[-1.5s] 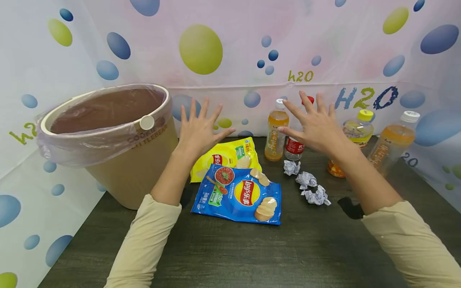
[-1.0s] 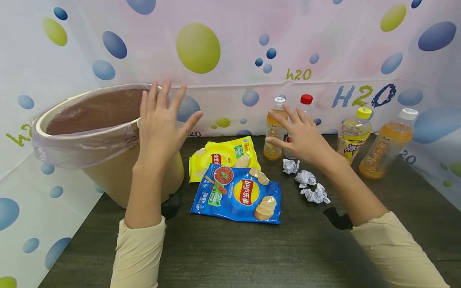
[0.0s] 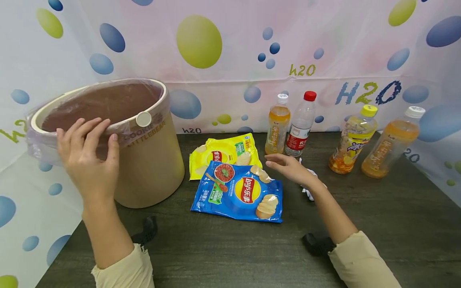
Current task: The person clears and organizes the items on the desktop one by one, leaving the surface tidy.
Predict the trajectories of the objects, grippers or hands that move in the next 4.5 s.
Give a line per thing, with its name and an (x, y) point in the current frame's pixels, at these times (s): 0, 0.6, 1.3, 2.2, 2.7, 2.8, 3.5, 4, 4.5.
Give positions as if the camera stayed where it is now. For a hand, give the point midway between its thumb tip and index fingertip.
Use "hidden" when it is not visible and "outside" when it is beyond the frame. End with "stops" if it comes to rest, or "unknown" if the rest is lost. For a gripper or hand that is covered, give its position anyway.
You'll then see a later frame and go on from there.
blue Lay's chip bag: (238, 192) (238, 192) (238, 192) (242, 190) (241, 186) (241, 186) (245, 180) stops
right hand: (266, 160) (268, 171) (266, 176) (273, 177) (272, 180) (270, 177) (274, 171) stops

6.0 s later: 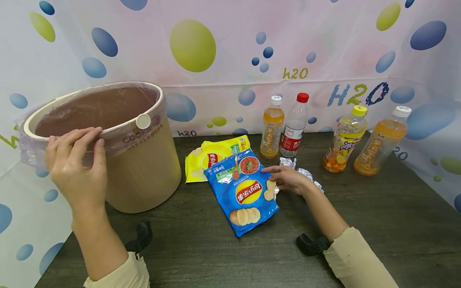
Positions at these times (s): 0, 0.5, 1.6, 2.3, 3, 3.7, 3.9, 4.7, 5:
blue Lay's chip bag: (243, 190) (243, 182) (239, 153) (236, 127) (223, 107) (196, 79) (186, 84) (173, 85) (169, 83)
right hand: (266, 174) (268, 166) (272, 138) (271, 118) (261, 100) (234, 80) (220, 79) (197, 81) (184, 80)

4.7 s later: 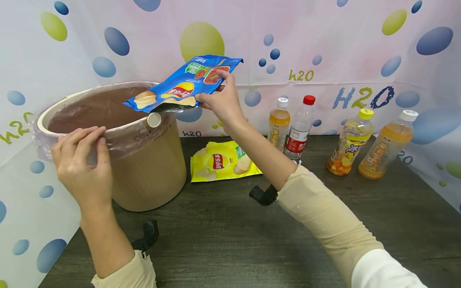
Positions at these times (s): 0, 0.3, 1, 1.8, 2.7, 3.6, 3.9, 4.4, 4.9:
blue Lay's chip bag: (184, 85) (180, 83) (169, 88) (151, 98) hidden hidden hidden hidden hidden
right hand: (207, 82) (195, 81) (186, 83) (161, 96) (176, 100) (258, 150) (258, 159) (257, 162) (257, 170)

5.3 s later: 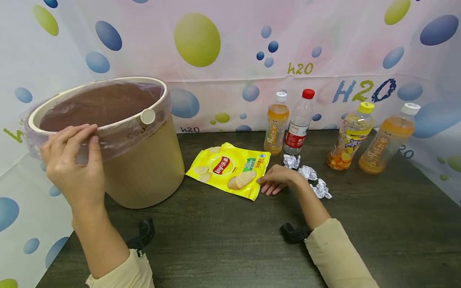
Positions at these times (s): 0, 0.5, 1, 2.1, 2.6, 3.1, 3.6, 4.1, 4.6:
yellow Lay's chip bag: (229, 170) (229, 171) (230, 176) (229, 178) (229, 178) (229, 177) (229, 172) (230, 162) (230, 149)
right hand: (259, 184) (273, 156) (268, 161) (258, 166) (251, 170) (251, 170) (252, 166) (253, 158) (256, 148)

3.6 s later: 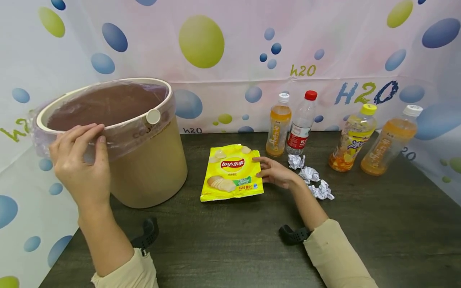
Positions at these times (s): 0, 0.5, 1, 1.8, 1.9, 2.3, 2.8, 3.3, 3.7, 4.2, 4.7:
yellow Lay's chip bag: (233, 172) (234, 162) (234, 149) (243, 125) (243, 122) (239, 104) (226, 87) (201, 81) (182, 79) (174, 79) (169, 77)
right hand: (254, 166) (255, 159) (259, 149) (273, 129) (274, 125) (272, 109) (260, 92) (232, 84) (206, 78) (189, 80) (182, 80)

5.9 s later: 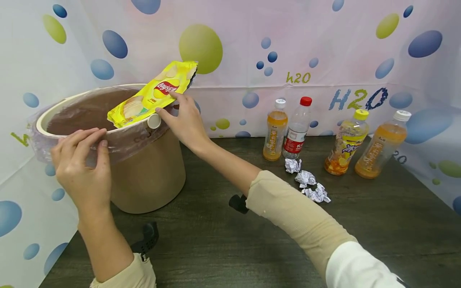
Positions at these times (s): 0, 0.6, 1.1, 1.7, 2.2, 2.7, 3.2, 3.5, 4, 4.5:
yellow Lay's chip bag: (155, 95) (151, 98) (151, 99) (146, 113) stops
right hand: (164, 100) (160, 102) (163, 104) (180, 107) (232, 120) (297, 146) (316, 167) (314, 181) (310, 188) (310, 192)

